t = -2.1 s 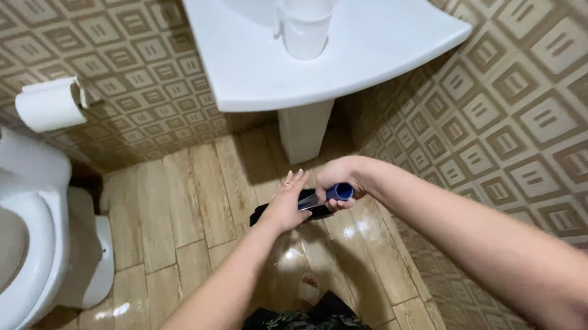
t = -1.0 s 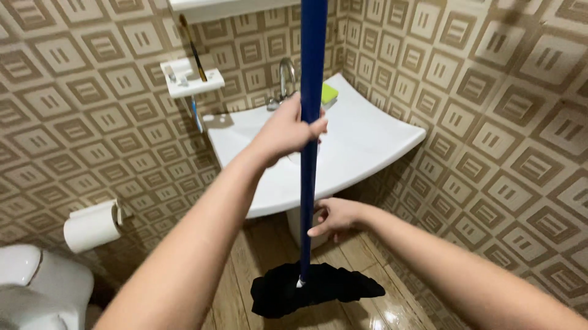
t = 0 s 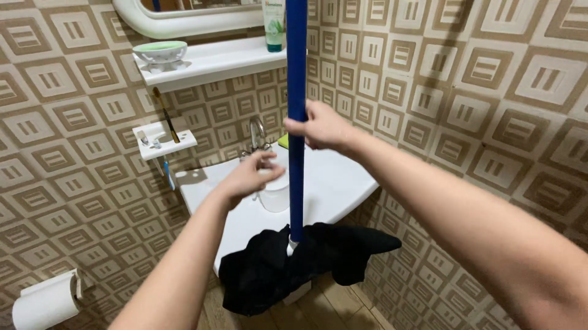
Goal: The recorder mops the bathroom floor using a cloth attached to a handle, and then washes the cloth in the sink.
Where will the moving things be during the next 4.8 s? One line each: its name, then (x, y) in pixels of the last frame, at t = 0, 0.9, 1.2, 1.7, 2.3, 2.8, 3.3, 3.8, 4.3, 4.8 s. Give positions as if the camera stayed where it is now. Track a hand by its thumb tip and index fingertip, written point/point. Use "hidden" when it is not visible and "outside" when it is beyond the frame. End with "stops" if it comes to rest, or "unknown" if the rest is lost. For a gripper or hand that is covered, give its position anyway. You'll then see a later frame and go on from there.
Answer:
blue long-handled floor squeegee: (296, 151) (280, 117) (269, 110) (262, 113) (272, 116) (266, 104) (260, 109) (270, 108) hidden hidden
black cloth: (299, 261) (293, 206) (276, 194) (268, 187) (274, 190) (264, 191) (261, 177) (267, 172) (268, 179) (262, 178)
left hand: (280, 169)/(274, 156) (258, 216)/(259, 190) (234, 188)/(232, 176) (244, 183)/(221, 172) (212, 198)/(210, 192) (214, 226)/(204, 220) (239, 206)/(242, 199) (260, 198)/(262, 180) (258, 205)/(264, 199) (271, 188)/(257, 172)
right hand: (284, 123)/(294, 126) (268, 82)/(275, 81) (261, 86)/(264, 81) (254, 91)/(260, 90) (262, 83)/(269, 88) (265, 49)/(270, 59) (273, 43)/(278, 57) (286, 46)/(288, 56) unknown

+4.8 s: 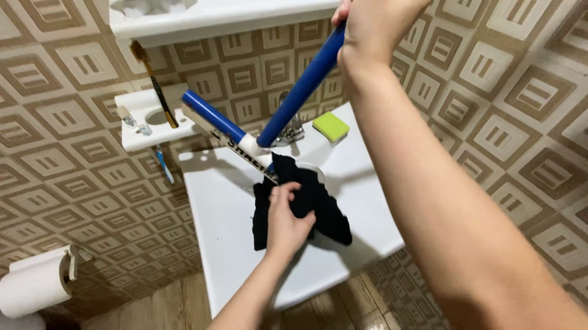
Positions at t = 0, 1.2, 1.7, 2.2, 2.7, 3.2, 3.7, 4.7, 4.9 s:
blue long-handled floor squeegee: hidden (306, 82) (333, 82) (361, 82) (497, 148) (517, 193) (539, 197) (494, 288) (478, 295)
black cloth: (303, 204) (295, 217) (293, 211) (293, 219) (288, 209) stops
left hand: (313, 213)/(295, 189) (308, 211)/(281, 189) (363, 197)/(347, 190) (330, 211)/(329, 206) (372, 219)/(359, 221) (405, 235)/(398, 233) (436, 243)/(457, 232) (406, 279)/(414, 268) (400, 281)/(407, 271)

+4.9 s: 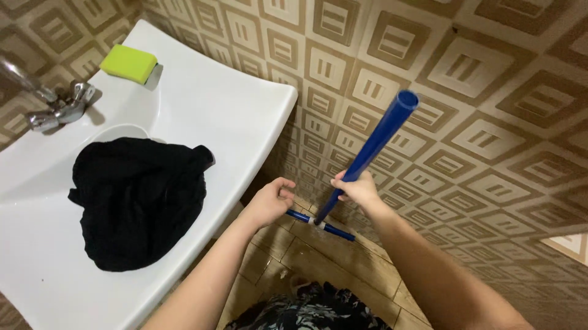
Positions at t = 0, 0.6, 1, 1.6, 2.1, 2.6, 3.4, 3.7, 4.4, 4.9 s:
blue long-handled floor squeegee: (354, 171) (345, 199) (356, 204) (355, 199) (394, 210) stops
black cloth: (138, 200) (138, 200) (138, 200) (138, 200) (138, 200) (140, 214) (126, 230) (128, 230) (108, 232) (121, 230)
white plastic mug: (119, 133) (119, 133) (119, 133) (119, 133) (119, 133) (119, 133) (112, 158) (125, 152) (96, 186) (90, 156)
left hand: (289, 203)/(292, 188) (288, 210)/(291, 197) (293, 208)/(293, 197) (285, 201)/(285, 190) (211, 181)/(214, 167) (120, 183)/(90, 147) (34, 218)/(13, 210) (32, 211)/(12, 208) (110, 196)/(112, 191) (138, 191)/(138, 187)
right hand: (333, 181)/(337, 180) (340, 190)/(344, 188) (355, 193)/(357, 189) (362, 186)/(365, 189) (285, 153)/(292, 138) (167, 153)/(137, 135) (153, 161)/(145, 157) (151, 150)/(151, 148) (78, 185)/(73, 194) (68, 200)/(69, 208)

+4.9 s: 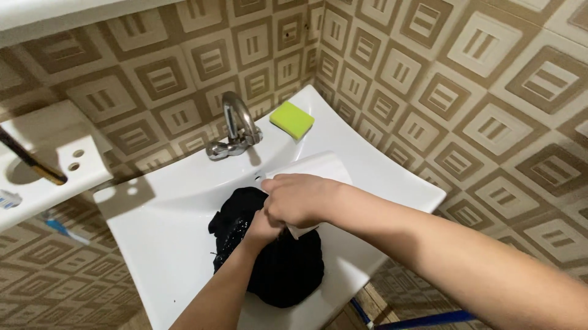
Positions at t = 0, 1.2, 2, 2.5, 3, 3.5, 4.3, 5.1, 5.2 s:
black cloth: (274, 249) (450, 299) (450, 299) (450, 299) (450, 299) (450, 299) (450, 299) (275, 278) (269, 275)
white plastic mug: (312, 188) outside outside outside outside outside outside hidden hidden
left hand: (287, 218)/(286, 213) (548, 271)/(542, 265) outside outside outside outside (466, 257)/(487, 223) (267, 261)/(263, 257) (261, 268)/(259, 261)
right hand: (289, 219)/(284, 225) outside outside outside outside outside outside (308, 278)/(309, 270) (299, 285)/(300, 280)

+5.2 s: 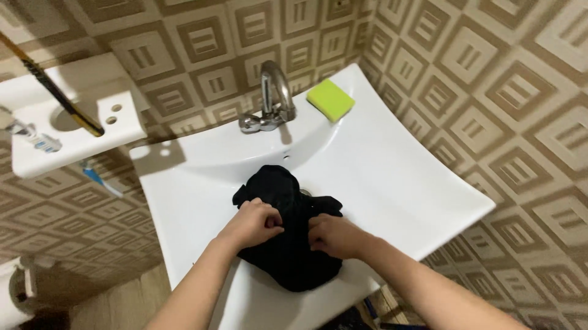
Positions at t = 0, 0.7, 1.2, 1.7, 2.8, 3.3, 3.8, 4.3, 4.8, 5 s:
black cloth: (290, 229) (307, 206) (329, 154) (315, 160) (314, 178) (310, 180) (310, 183) (318, 165) (300, 152) (302, 155)
chrome tap knob: (287, 113) (287, 113) (287, 113) (302, 111) (314, 103) (321, 74) stops
left hand: (280, 231)/(278, 225) (280, 240)/(280, 223) (316, 133)/(301, 140) (294, 159)/(289, 149) (311, 151)/(317, 156) (273, 174)/(269, 168) (286, 187)/(271, 192) (288, 159)/(278, 149) (275, 152)/(260, 137) (267, 175)/(262, 157)
right hand: (313, 248)/(314, 245) (321, 203)/(321, 199) (323, 139)/(323, 139) (294, 94)/(300, 105) (301, 107)/(304, 112) (300, 134)/(295, 129) (291, 162)/(279, 166) (278, 146)/(270, 143) (298, 157)/(289, 148) (318, 152)/(305, 139)

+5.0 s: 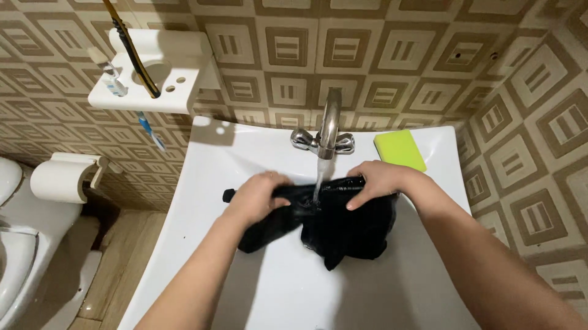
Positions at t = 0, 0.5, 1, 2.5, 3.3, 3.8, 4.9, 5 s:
black cloth: (317, 213) (317, 234) (316, 223) (319, 217) (320, 220) stops
left hand: (287, 205)/(291, 185) (308, 212)/(303, 212) (313, 200)/(316, 186) (306, 207)/(314, 192) (310, 222)/(314, 214) (301, 221)/(302, 212) (324, 211)/(331, 201) (320, 213)/(336, 201)
right hand: (352, 208)/(348, 186) (303, 196)/(300, 204) (308, 211)/(304, 189) (331, 223)/(325, 194) (330, 233)/(328, 210) (324, 222)/(322, 206) (317, 168)/(313, 172) (322, 160)/(317, 165)

